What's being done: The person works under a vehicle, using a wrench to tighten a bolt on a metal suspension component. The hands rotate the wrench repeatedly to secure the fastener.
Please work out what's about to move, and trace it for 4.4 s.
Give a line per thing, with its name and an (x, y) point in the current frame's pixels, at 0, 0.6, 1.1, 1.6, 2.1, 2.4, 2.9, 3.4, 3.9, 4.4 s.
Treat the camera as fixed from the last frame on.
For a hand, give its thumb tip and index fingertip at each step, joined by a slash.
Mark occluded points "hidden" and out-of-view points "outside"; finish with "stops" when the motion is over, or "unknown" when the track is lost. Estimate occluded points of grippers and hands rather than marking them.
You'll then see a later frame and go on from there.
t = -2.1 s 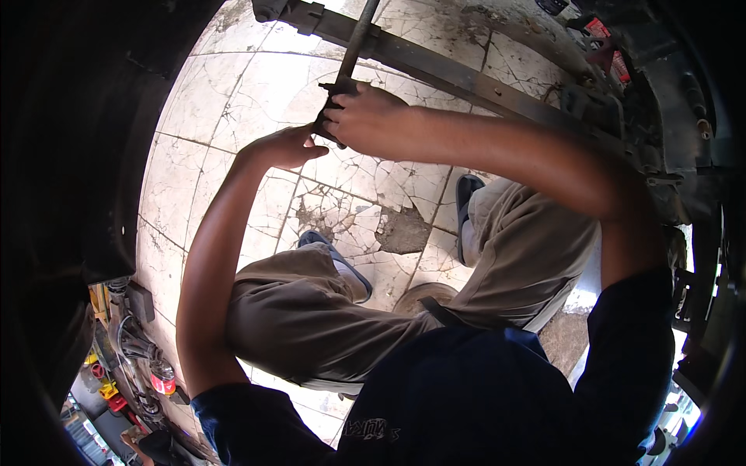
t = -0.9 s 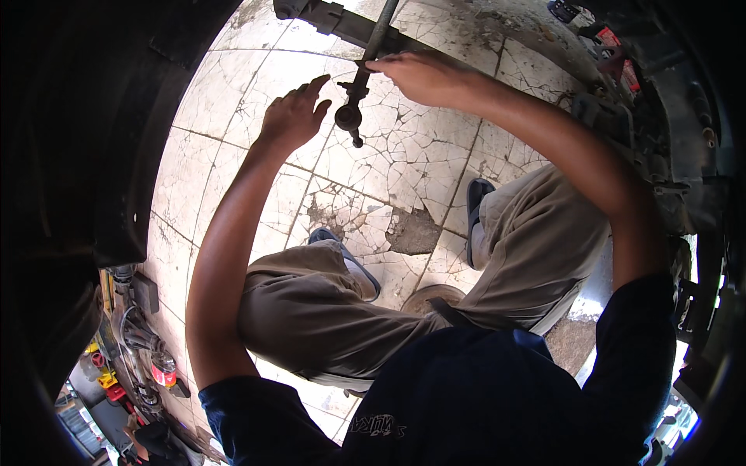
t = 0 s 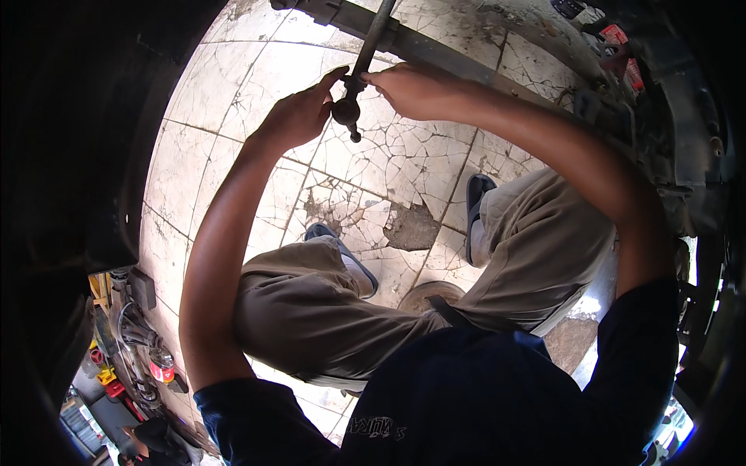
dark brown sandpaper piece: (359, 79) (366, 80) (356, 83) (356, 75) (360, 75) (353, 72) (350, 68) (338, 69) (342, 71) (346, 74)
left hand: (326, 107)/(343, 68) (354, 131)/(344, 69) (348, 134)/(338, 72) stops
right hand: (389, 87)/(366, 78) (395, 90)/(383, 91) (381, 88)/(366, 82) (387, 85)/(363, 77) (381, 82)/(362, 77) (377, 82)/(358, 76) (364, 74)/(347, 67) (360, 73)/(339, 64) (362, 78)/(345, 70) (369, 81)/(352, 73)

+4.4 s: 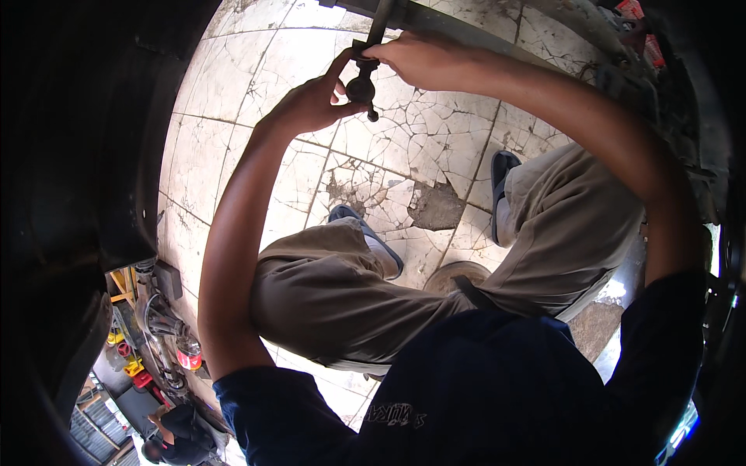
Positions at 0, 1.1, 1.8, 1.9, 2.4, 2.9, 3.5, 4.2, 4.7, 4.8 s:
dark brown sandpaper piece: (360, 50) (362, 52) (362, 62) (362, 60) (362, 70) (366, 66) (368, 71) (361, 68) stops
right hand: (384, 56)/(367, 49) (390, 64)/(390, 63) (386, 71)/(371, 60) (386, 73)/(372, 59) (391, 61)/(359, 62) (400, 59)/(368, 57) (403, 60)/(368, 63) (394, 61)/(362, 61) stops

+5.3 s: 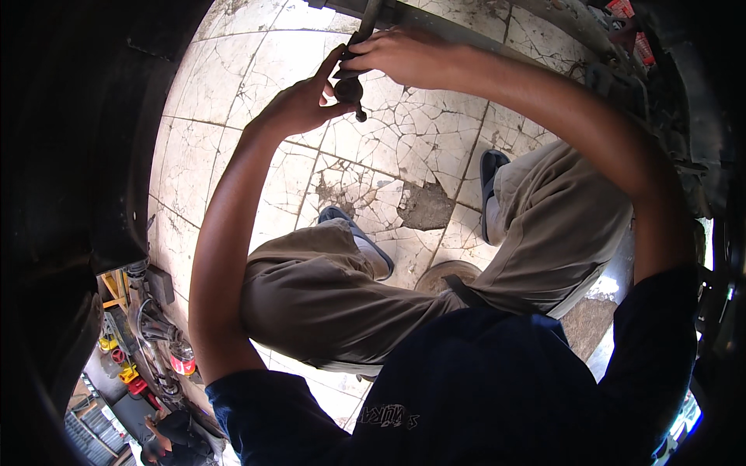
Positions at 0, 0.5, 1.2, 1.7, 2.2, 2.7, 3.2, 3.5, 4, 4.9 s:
right hand: (386, 56)/(348, 63) (391, 52)/(350, 56) (391, 52)/(349, 55) (382, 61)/(344, 67) (393, 51)/(351, 54) (386, 61)/(345, 71) (380, 57)/(349, 61) (374, 63)/(347, 63) (370, 68)/(351, 68) (373, 56)/(357, 56)

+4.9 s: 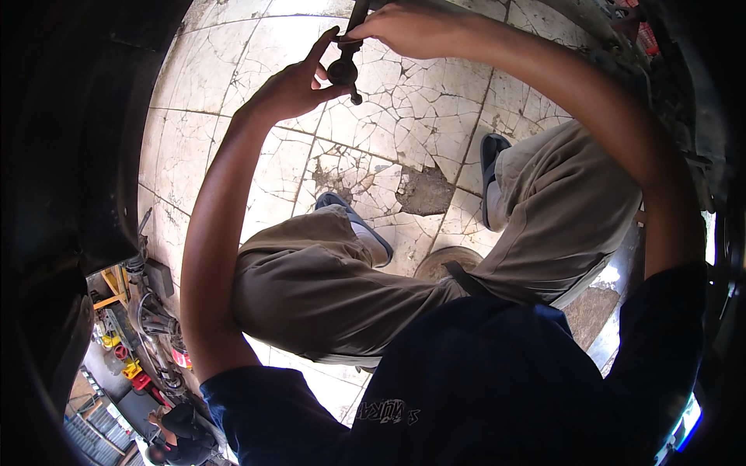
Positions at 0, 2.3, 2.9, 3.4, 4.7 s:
right hand: (365, 37)/(350, 38) (359, 32)/(342, 35) (356, 29)/(346, 37) (357, 38)/(343, 43) (362, 55)/(341, 53)

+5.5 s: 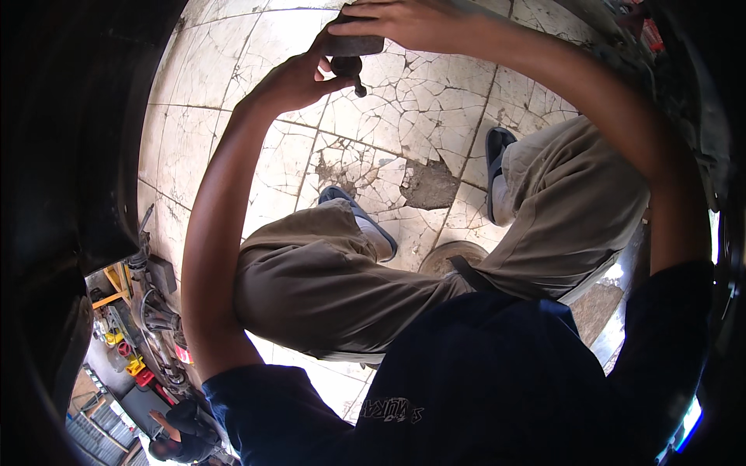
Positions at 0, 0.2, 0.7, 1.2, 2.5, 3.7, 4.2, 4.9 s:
dark brown sandpaper piece: (354, 42) (358, 41) (368, 45) (370, 48) (394, 47) stops
right hand: (373, 39)/(333, 29) (380, 42)/(338, 30) (373, 45)/(346, 46) (372, 46)/(358, 47) (367, 29)/(348, 24) stops

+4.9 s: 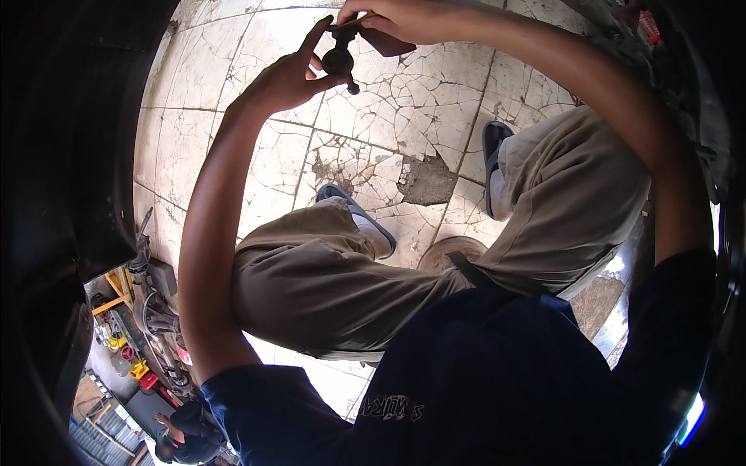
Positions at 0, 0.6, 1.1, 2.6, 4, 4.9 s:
dark brown sandpaper piece: (385, 41) (387, 41) (385, 39) (376, 36) (352, 41) (358, 48)
right hand: (363, 20)/(344, 21) (362, 21)/(343, 18) (363, 20)/(346, 18) (365, 26)/(342, 20) (351, 25)/(335, 36) (360, 44)/(345, 46)

